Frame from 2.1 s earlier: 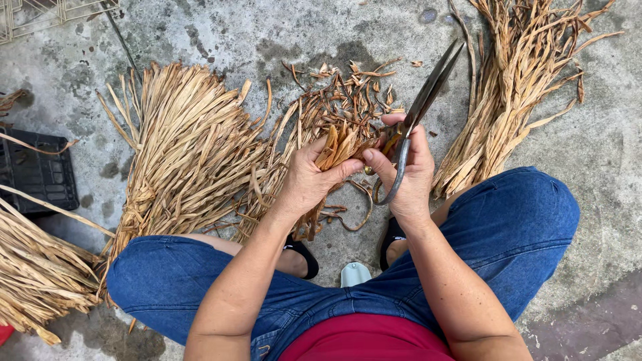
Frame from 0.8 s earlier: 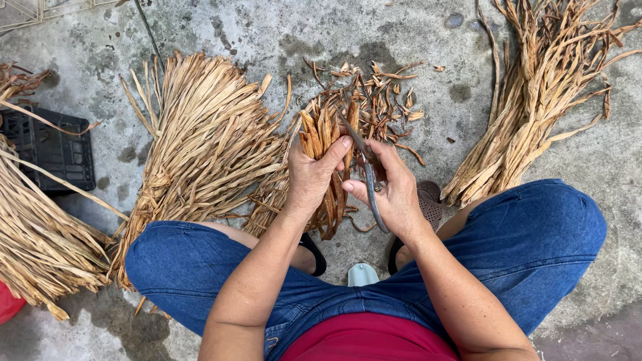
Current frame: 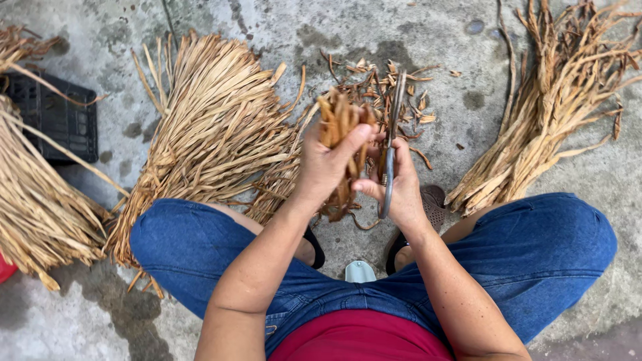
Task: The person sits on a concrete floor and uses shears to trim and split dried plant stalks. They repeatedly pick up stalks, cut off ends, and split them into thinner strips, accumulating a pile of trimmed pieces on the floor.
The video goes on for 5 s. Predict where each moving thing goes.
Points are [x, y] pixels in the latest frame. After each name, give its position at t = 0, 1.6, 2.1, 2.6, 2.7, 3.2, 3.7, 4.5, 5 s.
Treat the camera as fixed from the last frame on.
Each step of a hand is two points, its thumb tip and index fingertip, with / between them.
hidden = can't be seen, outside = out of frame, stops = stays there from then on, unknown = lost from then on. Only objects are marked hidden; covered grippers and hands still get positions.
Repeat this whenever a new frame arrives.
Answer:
metal shears: [390, 145] hidden hidden hidden [417, 173] [383, 212] [415, 196] [413, 106] [397, 118]
bunch of long dried stalks with curled tips: [341, 140] hidden [323, 105] [286, 89] [289, 108] [267, 133] [270, 94] [285, 67] [297, 78]
left hand: [364, 133]/[366, 122] [147, 80]/[140, 111] [300, 94]/[344, 121] [164, 21]/[190, 25] [143, 17]/[171, 19] [142, 9]/outside outside [288, 80]/[281, 94] [296, 90]/[281, 96]

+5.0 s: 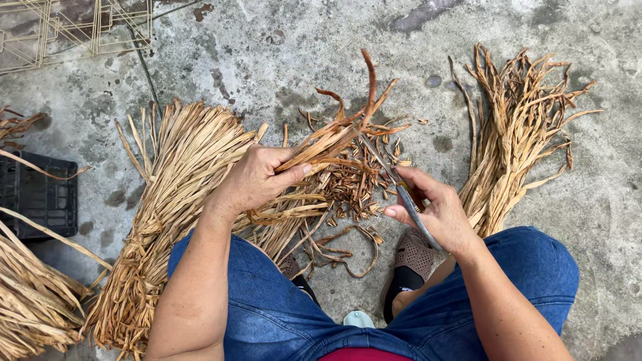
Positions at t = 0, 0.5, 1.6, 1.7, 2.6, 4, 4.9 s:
metal shears: [399, 186] [409, 185] [402, 175] [402, 177] [416, 183] [383, 198] [380, 199]
bunch of long dried stalks with curled tips: [306, 158] [305, 163] [290, 153] [293, 155] [299, 165] [313, 190] [275, 167]
left hand: [307, 170]/[292, 175] [306, 172]/[300, 174] [296, 165]/[291, 178] [297, 170]/[287, 185] [302, 178]/[286, 196] [326, 197]/[322, 205] [267, 159]/[275, 178]
right hand: [386, 212]/[395, 172] [389, 211]/[397, 174] [387, 207]/[385, 179] [395, 203]/[385, 176] [397, 205]/[395, 185] [373, 226]/[371, 202] [386, 217]/[366, 210]

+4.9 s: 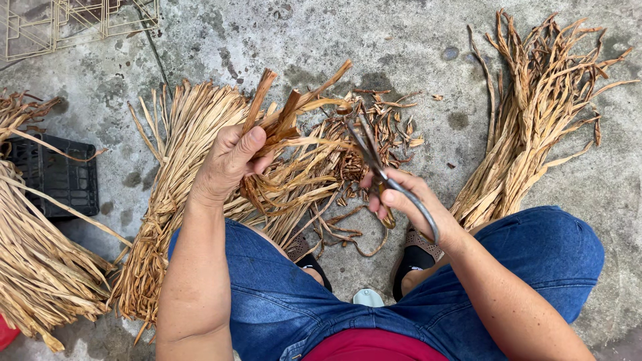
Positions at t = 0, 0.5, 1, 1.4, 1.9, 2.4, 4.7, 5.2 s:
metal shears: [379, 172] [412, 154] [424, 152] [366, 188] [378, 180] [383, 177] [345, 230] [345, 230]
bunch of long dried stalks with curled tips: [271, 140] [272, 146] [271, 133] [252, 125] [273, 139] [273, 142] [491, 190] [502, 177]
left hand: [262, 132]/[272, 152] [260, 141]/[265, 162] [257, 132]/[275, 147] [257, 123]/[266, 139] [293, 152]/[298, 140] [292, 155]/[296, 143] [332, 122]/[326, 123] [310, 110]/[315, 96]
right hand: [384, 191]/[366, 184] [391, 166]/[395, 146] [404, 165]/[400, 156] [367, 207]/[351, 195] [358, 203]/[363, 179] [364, 198]/[369, 176] [494, 179]/[493, 188] [485, 193]/[503, 202]

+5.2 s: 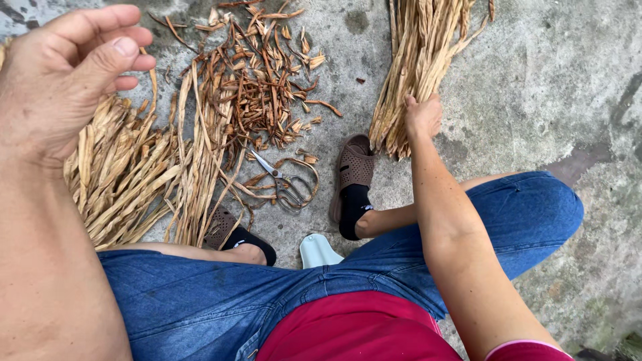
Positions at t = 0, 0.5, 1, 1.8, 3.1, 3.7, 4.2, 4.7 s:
metal shears: [278, 178] [278, 178] [270, 172] [274, 175] [281, 172] [285, 151] [301, 150] [280, 159]
bunch of long dried stalks with curled tips: [419, 70] [408, 50] hidden hidden hidden hidden hidden hidden
loose bunch of pale dried stalks: [204, 155] [204, 155] [204, 155] [197, 148] [192, 192] [165, 165] [159, 231] [193, 260]
right hand: [406, 92]/[424, 97] [400, 69]/[445, 51] [284, 195]/[286, 163] [282, 191]/[295, 170] [278, 190]/[278, 190] [279, 168]/[279, 170] [292, 161]/[292, 162] [304, 178]/[313, 164]

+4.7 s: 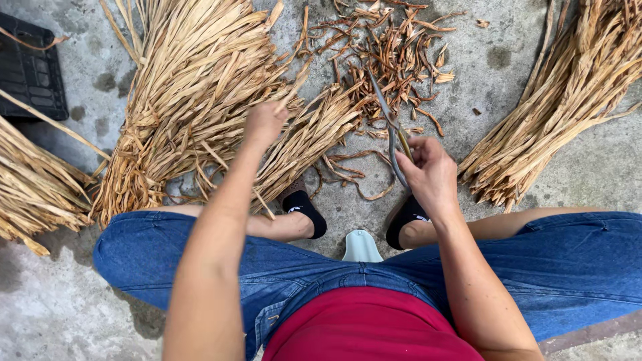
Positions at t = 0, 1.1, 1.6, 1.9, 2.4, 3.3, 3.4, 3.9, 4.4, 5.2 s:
metal shears: [391, 125] [383, 149] [386, 150] [376, 155] [364, 163] [367, 155] [367, 155] [367, 164] [408, 139] [386, 179]
small handful of dried stalks: [286, 100] [326, 123] [320, 127] [306, 121] [290, 133] [302, 118] [306, 118] [312, 119] [342, 130] [330, 134]
left hand: [288, 111]/[285, 113] [319, 133]/[330, 130] [331, 132]/[320, 114] [311, 106]/[310, 103] [276, 95]/[284, 86] [309, 109]/[317, 111] [319, 115]/[321, 115] [327, 126]/[326, 120] [341, 153]/[340, 144] [335, 146]/[335, 137]
right hand: [398, 155]/[411, 148] [377, 177]/[378, 142] [374, 179]/[377, 148] [366, 183]/[371, 149] [356, 190]/[358, 156] [361, 186]/[362, 154] [362, 185]/[361, 154] [360, 191]/[360, 162] [390, 166]/[398, 132] [366, 186]/[375, 150]

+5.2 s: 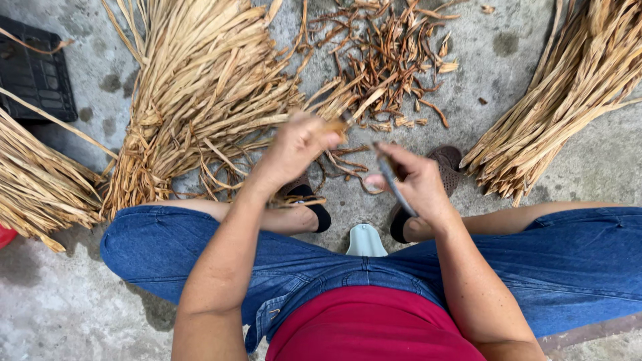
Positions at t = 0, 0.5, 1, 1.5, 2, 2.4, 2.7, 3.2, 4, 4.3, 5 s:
metal shears: [387, 172] [417, 120] [388, 123] [371, 139] [397, 134] [390, 132] [382, 134] [377, 138] [384, 118] [382, 117] [456, 102]
small handful of dried stalks: [329, 126] [180, 45] [273, 113] [307, 88] [320, 96] [319, 122] [325, 106] [331, 108] [319, 82] [321, 85] [355, 138]
left hand: [334, 139]/[334, 129] [198, 50]/[189, 48] [279, 123]/[271, 112] [321, 96]/[323, 95] [331, 104]/[319, 109] [335, 139]/[323, 133] [333, 113]/[332, 111] [340, 121]/[340, 120] [321, 88]/[312, 79] [322, 96]/[312, 83] [357, 155]/[358, 152]
right hand: [367, 180]/[376, 142] [398, 135]/[399, 123] [373, 136]/[374, 124] [357, 156]/[365, 139] [380, 143]/[382, 134] [375, 140]/[377, 134] [366, 146]/[375, 135] [362, 154]/[370, 142] [370, 129]/[373, 125] [369, 125]/[373, 121] [417, 119]/[444, 91]

